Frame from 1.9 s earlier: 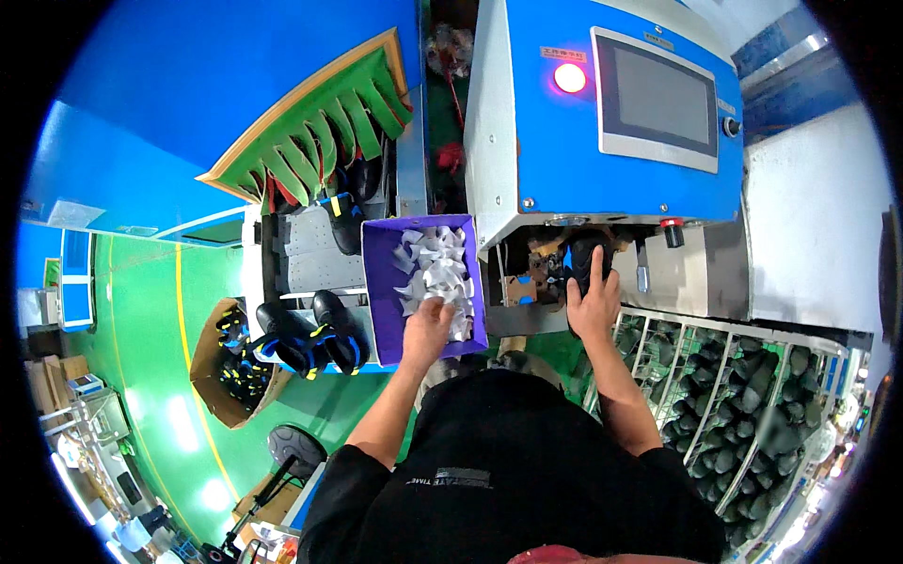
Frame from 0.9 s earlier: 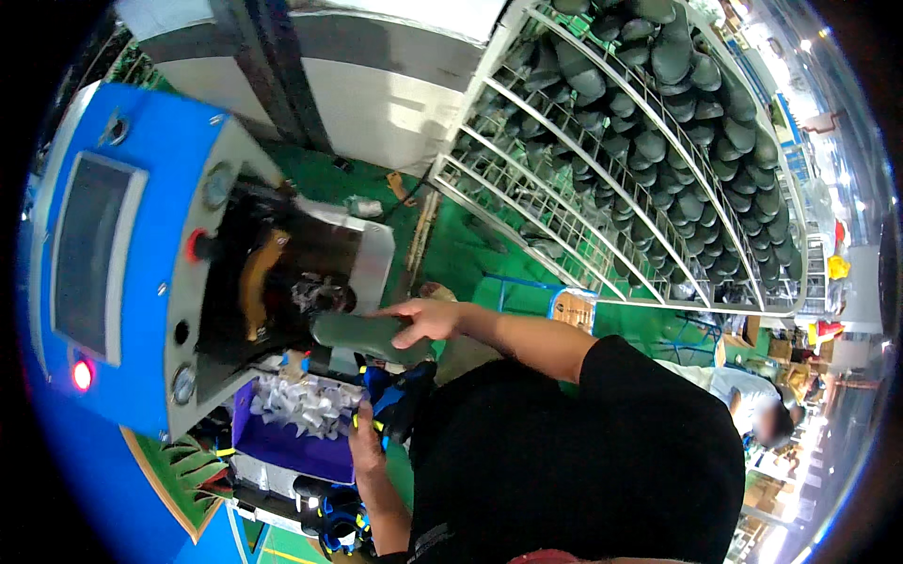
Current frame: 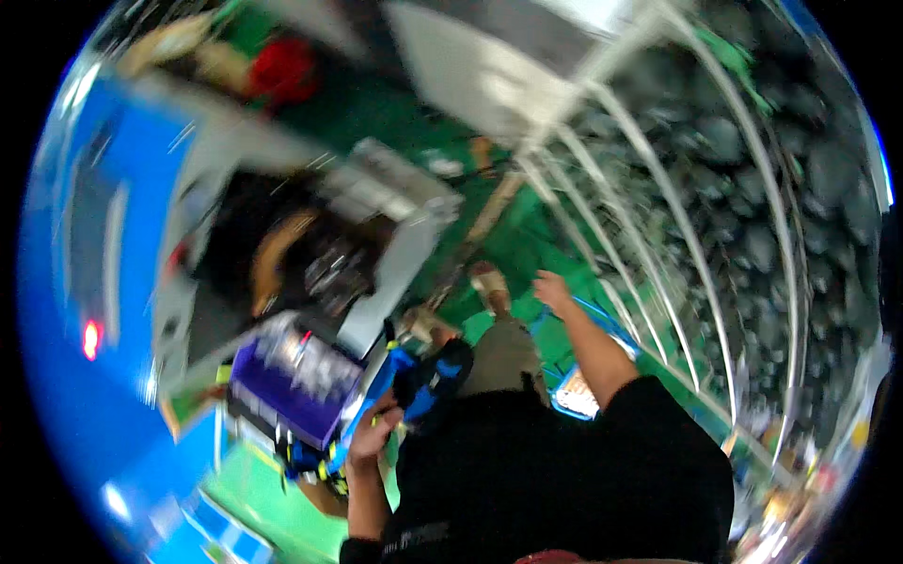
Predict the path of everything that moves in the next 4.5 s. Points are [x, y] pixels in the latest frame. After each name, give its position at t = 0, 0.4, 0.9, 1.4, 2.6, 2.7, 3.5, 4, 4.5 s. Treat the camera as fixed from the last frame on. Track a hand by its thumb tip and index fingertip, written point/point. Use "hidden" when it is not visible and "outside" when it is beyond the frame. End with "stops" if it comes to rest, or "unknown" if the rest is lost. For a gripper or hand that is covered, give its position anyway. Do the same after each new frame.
black and blue shoe: [427, 378] [293, 438] [306, 413] [430, 497] hidden hidden hidden hidden hidden
black and blue shoe: [299, 438] [299, 438] [299, 429] [433, 518] hidden hidden hidden hidden hidden
black and blue shoe: [237, 361] [237, 361] [237, 361] [237, 361] [234, 354] [235, 357] [247, 434] [370, 388] [328, 312]
left hand: [391, 414]/[393, 406] [321, 470]/[321, 462] [337, 428]/[329, 430] [453, 506]/[450, 510] [249, 340]/[242, 353] [249, 347]/[244, 357] [290, 422]/[289, 427] [327, 368]/[350, 353] [357, 368]/[359, 360]
right hand: [537, 281]/[537, 275] [525, 312]/[528, 316] [487, 267]/[486, 271] [447, 278]/[446, 273] [178, 358]/[142, 326] [178, 359]/[143, 325] [276, 441]/[228, 374] [388, 359]/[368, 314] [325, 302]/[323, 220]

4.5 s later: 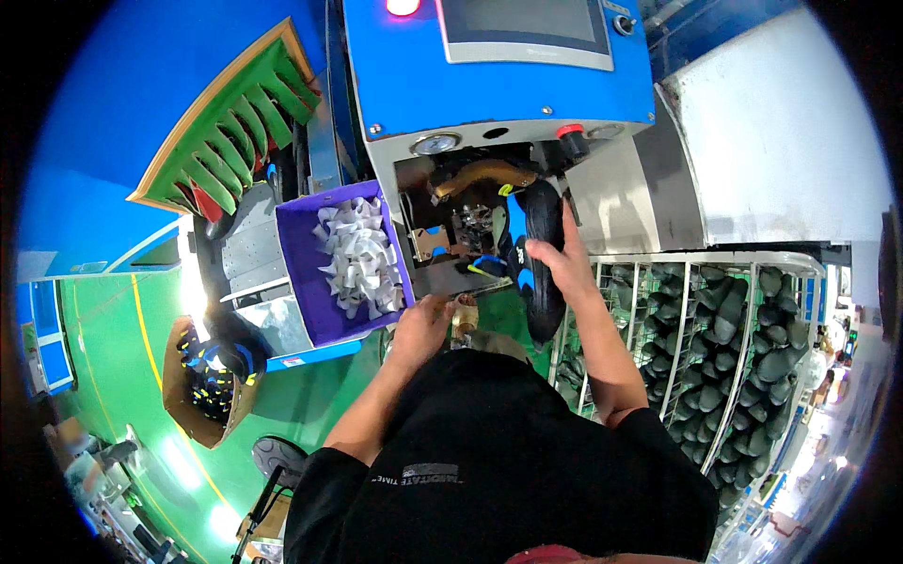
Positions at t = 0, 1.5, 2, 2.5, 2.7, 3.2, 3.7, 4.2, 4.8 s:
black and blue shoe: [236, 345] [261, 369] [298, 389] [231, 333] stops
black and blue shoe: [538, 254] [497, 275] [495, 273] [495, 268] [488, 270] [478, 316] [462, 370] [545, 371] [595, 364]
dark green shoe last: hidden [491, 217] [488, 211] [493, 210] [492, 210] [488, 225] [483, 252] [600, 421] hidden
left hand: [451, 307]/[444, 302] [214, 335]/[213, 336] [241, 380]/[246, 361] [213, 332]/[210, 325] [222, 348]/[212, 343] [424, 305]/[456, 320] [423, 317]/[442, 329] [493, 323]/[480, 318] [519, 352]/[517, 328]
right hand: [530, 245]/[554, 199] [500, 293]/[533, 251] [495, 292]/[530, 250] [492, 290]/[533, 250] [485, 290]/[527, 253] [472, 349]/[495, 303] [470, 282]/[491, 249] [580, 428]/[591, 437] [631, 445]/[637, 447]

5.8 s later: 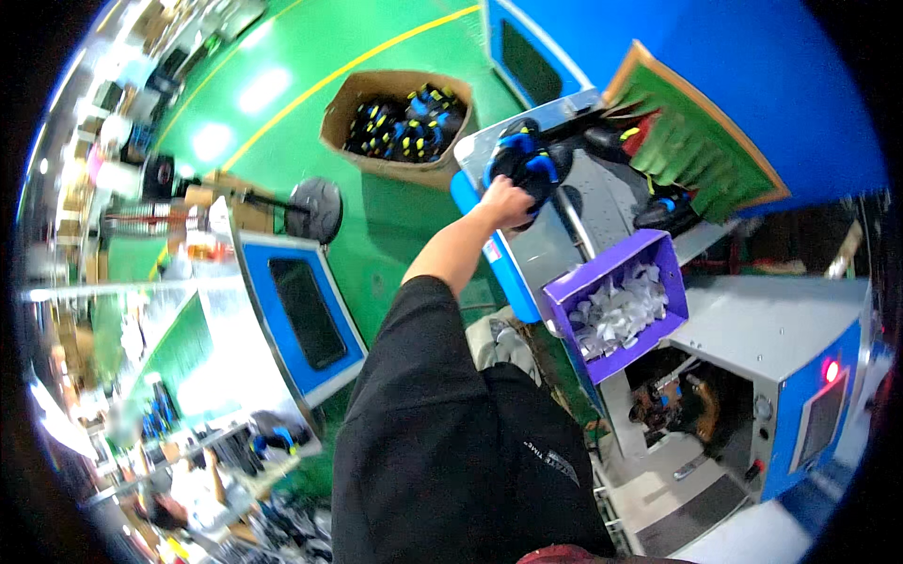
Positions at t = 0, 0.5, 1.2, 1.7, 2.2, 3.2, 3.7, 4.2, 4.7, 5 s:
black and blue shoe: [514, 152] [382, 306] [235, 388] [233, 393] [261, 409] hidden hidden hidden hidden hidden
black and blue shoe: [540, 175] [410, 319] [242, 370] [232, 372] [250, 383] hidden hidden hidden hidden hidden
black and blue shoe: [666, 211] [666, 211] [666, 211] [666, 211] [666, 211] [666, 211] [666, 211] [662, 203] [654, 267] [693, 394]
black and blue shoe: [607, 142] [607, 142] [607, 142] [607, 142] [607, 142] [617, 145] [531, 141] [515, 155] stops
left hand: [526, 221]/[518, 211] [435, 330]/[422, 322] [272, 371]/[270, 375] [262, 363]/[258, 372] [434, 344]/[436, 336] [619, 165]/[620, 141] [521, 163]/[514, 132] [652, 227]/[639, 192] [602, 301]/[602, 262] [638, 395]/[636, 365]
right hand: [588, 463]/[584, 470] [605, 410]/[607, 412] [585, 399]/[590, 392] [565, 407]/[573, 394] [673, 434]/[681, 422] [755, 398]/[783, 415] [755, 408]/[781, 415] [753, 405]/[782, 412] [694, 379]/[737, 385] [669, 410]/[716, 385]

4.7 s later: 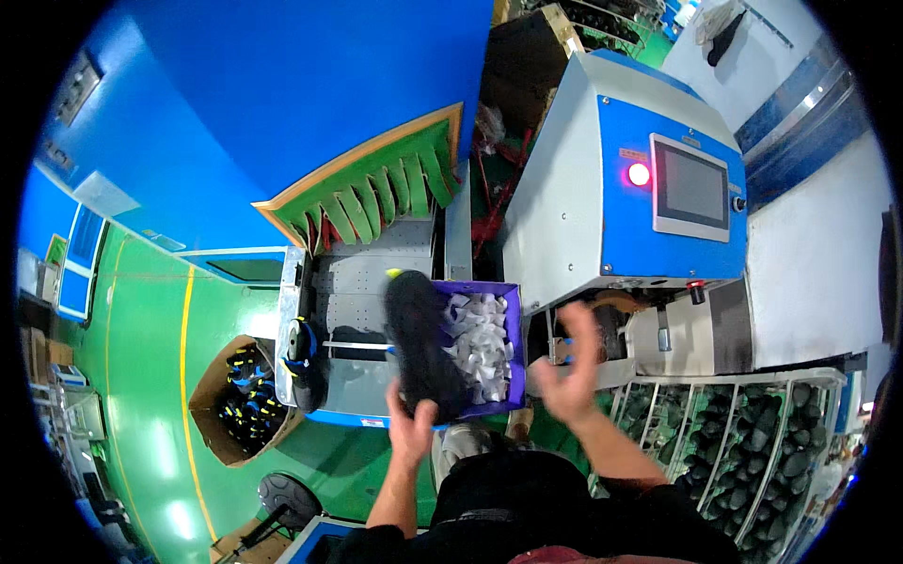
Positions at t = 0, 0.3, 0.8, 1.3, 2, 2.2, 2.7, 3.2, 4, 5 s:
black and blue shoe: [423, 345] [547, 379] [636, 400] [626, 415] [614, 331] [604, 315] [620, 344] [552, 436] [591, 456] [401, 388]
dark green shoe last: hidden [495, 368] [607, 377] [590, 401] hidden hidden hidden [602, 366] outside hidden
left hand: [433, 400]/[406, 375] [530, 412]/[501, 404] [539, 388]/[549, 404] [585, 388]/[581, 388] [532, 399]/[526, 396] [522, 388]/[512, 389] [542, 365]/[534, 370] [552, 403]/[556, 420] [617, 433]/[589, 418] [386, 430]/[377, 428]
right hand: [541, 363]/[580, 312] [550, 408]/[567, 332] [652, 390]/[626, 371] [643, 414]/[617, 386] [601, 358]/[634, 315] [590, 346]/[618, 304] [590, 371]/[629, 332] [585, 410]/[609, 385] outside [632, 426]/[632, 416]

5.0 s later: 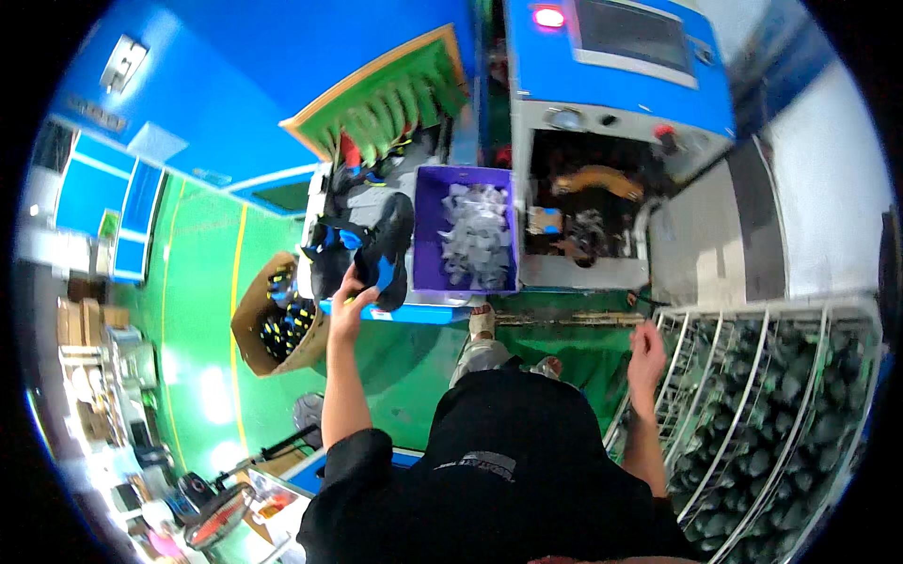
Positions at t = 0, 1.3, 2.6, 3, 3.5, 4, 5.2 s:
black and blue shoe: [388, 251] [368, 263] [368, 263] [368, 263] [368, 263] hidden hidden
black and blue shoe: [330, 257] [553, 265] [614, 245] [616, 232] [608, 318] [500, 301] [577, 365]
dark green shoe last: hidden [509, 227] hidden hidden [612, 223] [600, 246] hidden
left hand: [375, 297]/[368, 295] [530, 302]/[528, 244] [518, 281]/[508, 284] [472, 255]/[462, 250] [570, 273]/[584, 306] [524, 286]/[518, 303] [612, 423]/[599, 392]
right hand: [643, 336]/[645, 326] [569, 245]/[549, 227] [601, 237]/[622, 190] [605, 226]/[625, 187] [591, 328]/[606, 287] [581, 284]/[608, 258] [625, 539]/[623, 541]

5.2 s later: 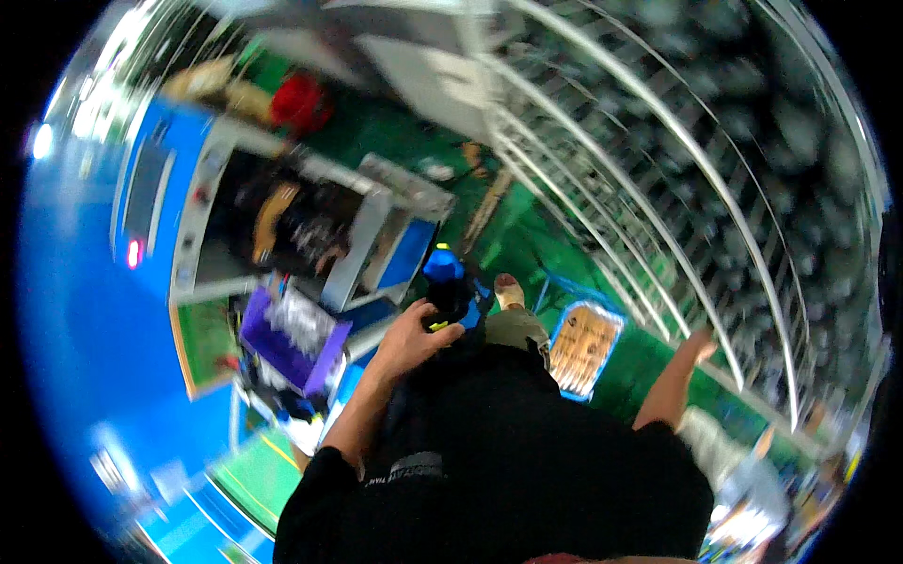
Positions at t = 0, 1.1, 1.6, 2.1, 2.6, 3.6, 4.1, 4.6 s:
black and blue shoe: hidden [341, 440] outside hidden hidden hidden hidden hidden
black and blue shoe: [453, 293] [340, 414] [502, 545] hidden hidden hidden hidden hidden
black and blue shoe: hidden hidden hidden hidden [255, 360] [321, 304] [399, 259] [414, 248]
dark green shoe last: hidden hidden hidden hidden hidden [254, 345] [309, 295] [334, 276]
left hand: [458, 329]/[438, 314] [372, 434]/[372, 439] [528, 546]/[532, 555] [438, 461]/[447, 460] [273, 371]/[258, 375] [306, 369]/[318, 348] [325, 345]/[335, 347] [314, 277]/[328, 281]
right hand: [713, 326]/[715, 328] [369, 284]/[369, 274] [369, 307]/[364, 302] [279, 317]/[274, 315] [196, 265]/[180, 245] [244, 328]/[258, 338] [325, 259]/[334, 274] [348, 253]/[349, 224]

